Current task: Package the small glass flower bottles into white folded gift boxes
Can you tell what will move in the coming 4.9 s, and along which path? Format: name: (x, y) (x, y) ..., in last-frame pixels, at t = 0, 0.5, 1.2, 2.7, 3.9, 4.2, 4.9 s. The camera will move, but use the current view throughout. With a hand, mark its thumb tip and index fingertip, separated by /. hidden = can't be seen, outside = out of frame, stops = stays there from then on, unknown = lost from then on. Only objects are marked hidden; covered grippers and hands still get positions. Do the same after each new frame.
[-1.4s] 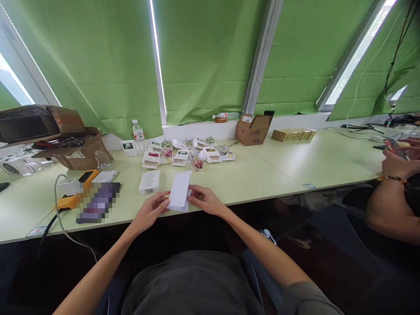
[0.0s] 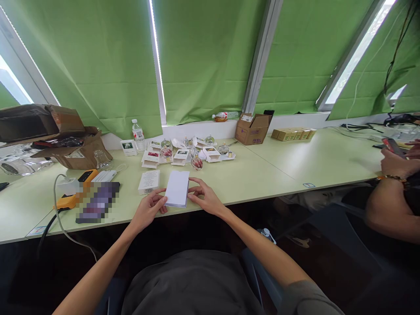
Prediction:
left hand: (167, 197)/(169, 191) (168, 198)/(168, 191) (169, 203)/(168, 185) (173, 209)/(173, 191) (171, 205)/(170, 188) stops

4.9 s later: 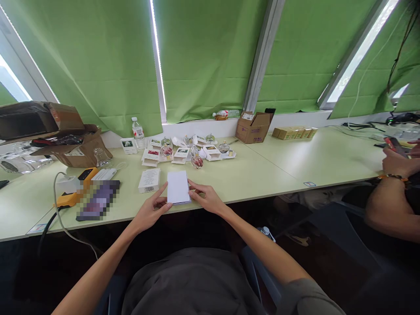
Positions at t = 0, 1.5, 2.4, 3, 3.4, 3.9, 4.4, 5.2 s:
white folded cardboard insert: (178, 187) (177, 184) (182, 190) (185, 186) (185, 185) (186, 185) (186, 185) (188, 181)
left hand: (171, 203)/(168, 185) (170, 201)/(170, 184) (172, 206)/(177, 193) (160, 192)/(162, 187) (160, 191)/(150, 179) (153, 190)/(142, 180) (154, 192)/(146, 181) (142, 187)/(141, 179)
right hand: (190, 194)/(188, 180) (187, 202)/(191, 173) (190, 195)/(185, 192) (191, 191)/(187, 191) (192, 190)/(189, 190) (192, 190)/(188, 189) (193, 190)/(189, 189) (195, 186)/(192, 187)

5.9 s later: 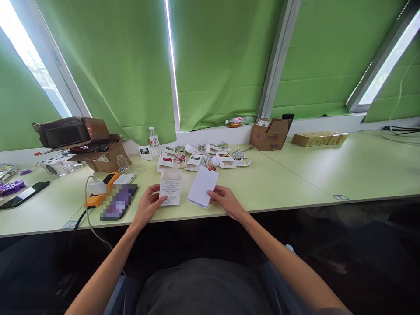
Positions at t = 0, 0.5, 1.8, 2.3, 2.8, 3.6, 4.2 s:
white folded cardboard insert: (203, 186) (204, 186) (204, 186) (205, 185) (214, 179) (219, 175) (218, 178)
white gift box with printed text: (170, 188) (180, 186) (183, 188) (184, 188) (186, 188) (188, 189) (190, 194)
left hand: (166, 197)/(163, 186) (180, 194)/(178, 183) (179, 190)/(175, 177) (183, 194)/(180, 177) (184, 195)/(180, 177) (184, 195)/(181, 179) (185, 194)/(184, 182)
right hand: (209, 192)/(205, 192) (210, 191)/(206, 191) (210, 192)/(206, 193) (210, 193)/(207, 188) (216, 188)/(215, 182) (220, 184)/(219, 181) (221, 187)/(218, 185)

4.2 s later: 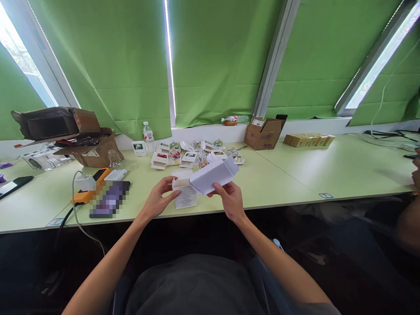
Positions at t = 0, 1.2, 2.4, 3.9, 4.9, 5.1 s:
white folded cardboard insert: (213, 176) (192, 197) (196, 192) (210, 185) (204, 190) (203, 191)
left hand: (180, 192)/(178, 179) (179, 190)/(172, 181) (177, 190)/(175, 184) (185, 199)/(186, 183) (185, 198)/(188, 186) (186, 199)/(189, 188)
right hand: (215, 185)/(213, 183) (198, 203)/(197, 198) (202, 197)/(202, 193) (212, 192)/(216, 192) (205, 195)/(205, 188) (205, 195)/(203, 187)

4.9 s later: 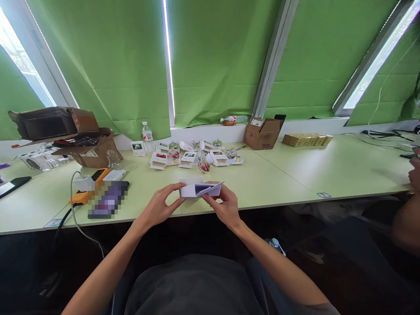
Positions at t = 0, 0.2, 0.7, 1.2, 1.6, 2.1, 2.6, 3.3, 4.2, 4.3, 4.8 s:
white folded cardboard insert: (202, 190) (201, 191) (197, 192) (196, 188) (196, 189) (196, 190) (195, 189) (192, 189) stops
right hand: (204, 195)/(204, 188) (204, 195)/(202, 187) (202, 198)/(200, 186) (207, 194)/(209, 179) (209, 196)/(205, 187) (209, 196)/(205, 190) (208, 195)/(204, 190) (207, 197)/(201, 191) (205, 198)/(198, 194) (204, 198)/(198, 195) (205, 197)/(197, 191)

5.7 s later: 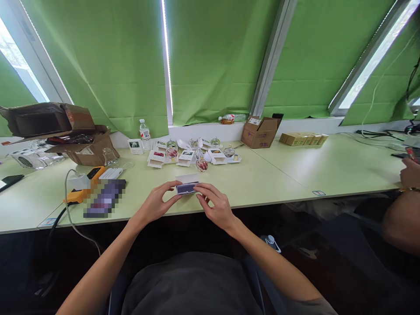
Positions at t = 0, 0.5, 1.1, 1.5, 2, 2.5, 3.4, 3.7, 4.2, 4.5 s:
white gift box with printed text: (186, 187) (183, 187) (182, 187) (173, 181) (160, 185) (161, 183) (150, 180) stops
left hand: (180, 196)/(182, 184) (178, 194)/(180, 182) (176, 191)/(169, 169) (168, 184)/(165, 175) (153, 180)/(146, 173) (169, 190)/(164, 177) (174, 196)/(177, 192) stops
right hand: (201, 197)/(193, 188) (199, 199)/(192, 185) (199, 199)/(193, 186) (198, 199)/(192, 191) (198, 199)/(192, 194) (197, 198)/(192, 195) (205, 173)/(210, 162) (199, 164)/(206, 156) (200, 167)/(203, 167) (200, 169)/(203, 169)

